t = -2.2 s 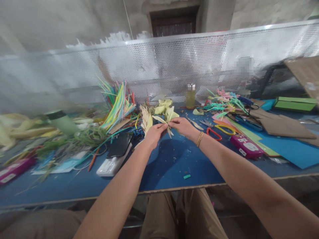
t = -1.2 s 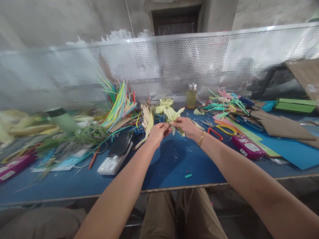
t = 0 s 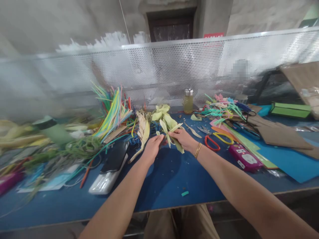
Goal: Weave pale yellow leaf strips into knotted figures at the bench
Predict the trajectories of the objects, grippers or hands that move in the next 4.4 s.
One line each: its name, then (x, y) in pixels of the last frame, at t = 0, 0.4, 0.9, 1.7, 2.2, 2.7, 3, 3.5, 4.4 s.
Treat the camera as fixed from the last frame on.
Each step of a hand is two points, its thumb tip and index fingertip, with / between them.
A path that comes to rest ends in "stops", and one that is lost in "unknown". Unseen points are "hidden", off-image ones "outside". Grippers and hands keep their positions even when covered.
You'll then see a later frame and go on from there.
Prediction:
left hand: (166, 135)/(167, 139) (166, 138)/(167, 139) (168, 138)/(169, 141) (163, 138)/(164, 138) (161, 132)/(166, 136) (168, 135)/(165, 136) (168, 137)/(165, 139) (169, 139)/(166, 141) (171, 142)/(170, 144)
right hand: (166, 135)/(170, 137) (166, 133)/(168, 138) (167, 136)/(167, 137) (167, 138)/(167, 133) (169, 132)/(170, 131) (166, 135)/(168, 137) (166, 134)/(168, 137) (174, 127)/(171, 130) (168, 131)/(173, 136)

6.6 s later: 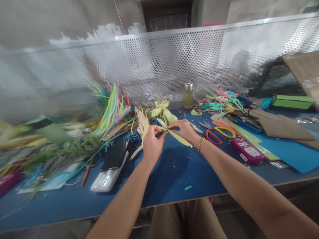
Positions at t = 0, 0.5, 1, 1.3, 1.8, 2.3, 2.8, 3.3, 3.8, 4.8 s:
pale yellow woven leaf-strip figure: (167, 130) (167, 129) (168, 132) (169, 133) (163, 129) (159, 129) (163, 129) (166, 129) (165, 129) (160, 133)
left hand: (166, 134)/(160, 132) (169, 133)/(166, 129) (172, 135)/(169, 134) (171, 133)/(169, 134) (164, 129)/(161, 129) (158, 127)/(154, 129) (163, 129)/(162, 130) (167, 131)/(165, 129) (167, 131)/(163, 129) (163, 132)/(158, 131)
right hand: (168, 131)/(167, 130) (171, 127)/(168, 127) (167, 129)/(170, 131) (165, 129)/(169, 131) (165, 129)/(171, 125) (164, 133)/(163, 134) (165, 129)/(165, 130) (168, 128)/(169, 133) (167, 130)/(168, 131) (163, 134)/(161, 135)

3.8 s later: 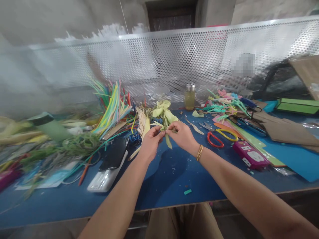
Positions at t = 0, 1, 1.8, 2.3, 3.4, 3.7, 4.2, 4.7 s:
left hand: (168, 132)/(164, 130) (163, 132)/(158, 131) (165, 133)/(161, 132) (164, 132)/(160, 131) (167, 135)/(164, 130) (167, 132)/(163, 131) (162, 130)/(155, 127) (165, 137)/(162, 131)
right hand: (168, 131)/(169, 132) (163, 135)/(162, 135) (164, 135)/(165, 137) (164, 134)/(165, 132) (166, 131)/(169, 134) (165, 131)/(168, 128) (163, 135)/(162, 136) (165, 132)/(166, 132)

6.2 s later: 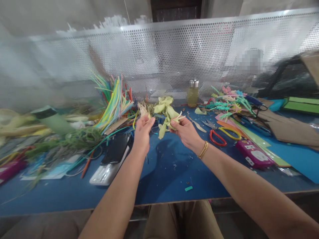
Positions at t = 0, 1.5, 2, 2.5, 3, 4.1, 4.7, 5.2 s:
pale yellow woven leaf-strip figure: (167, 124) (166, 126) (166, 128) (163, 126) (160, 127) (167, 129) (165, 128) (162, 128)
left hand: (157, 120)/(153, 117) (169, 129)/(167, 129) (167, 130)/(163, 128) (164, 126)/(159, 124) (164, 128)/(161, 126) (168, 129)/(167, 131) (166, 127)/(165, 129) (164, 128)/(164, 131)
right hand: (170, 122)/(173, 123) (167, 126)/(170, 128) (171, 125)/(171, 125) (168, 128)/(166, 131) (166, 131)/(165, 132) (167, 128)/(167, 130) (168, 129)/(165, 128) (167, 130)/(162, 130)

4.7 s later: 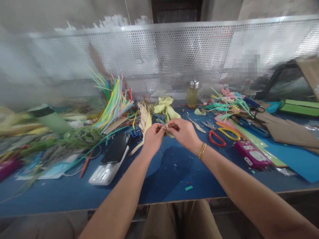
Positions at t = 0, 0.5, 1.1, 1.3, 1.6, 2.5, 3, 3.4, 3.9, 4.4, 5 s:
left hand: (166, 127)/(166, 129) (164, 128)/(164, 131) (166, 129)/(167, 130) (167, 131)/(166, 129) (167, 131)/(167, 130) (168, 129)/(168, 129) (167, 126)/(167, 126) (163, 124)/(162, 124) (159, 123)/(160, 122) (169, 128)/(168, 125) (159, 120)/(160, 124)
right hand: (169, 129)/(166, 128) (167, 130)/(162, 130) (171, 130)/(168, 127) (171, 131)/(171, 130) (172, 130)/(174, 131) (172, 129)/(172, 128) (171, 127)/(171, 124) (171, 125)/(171, 126) stops

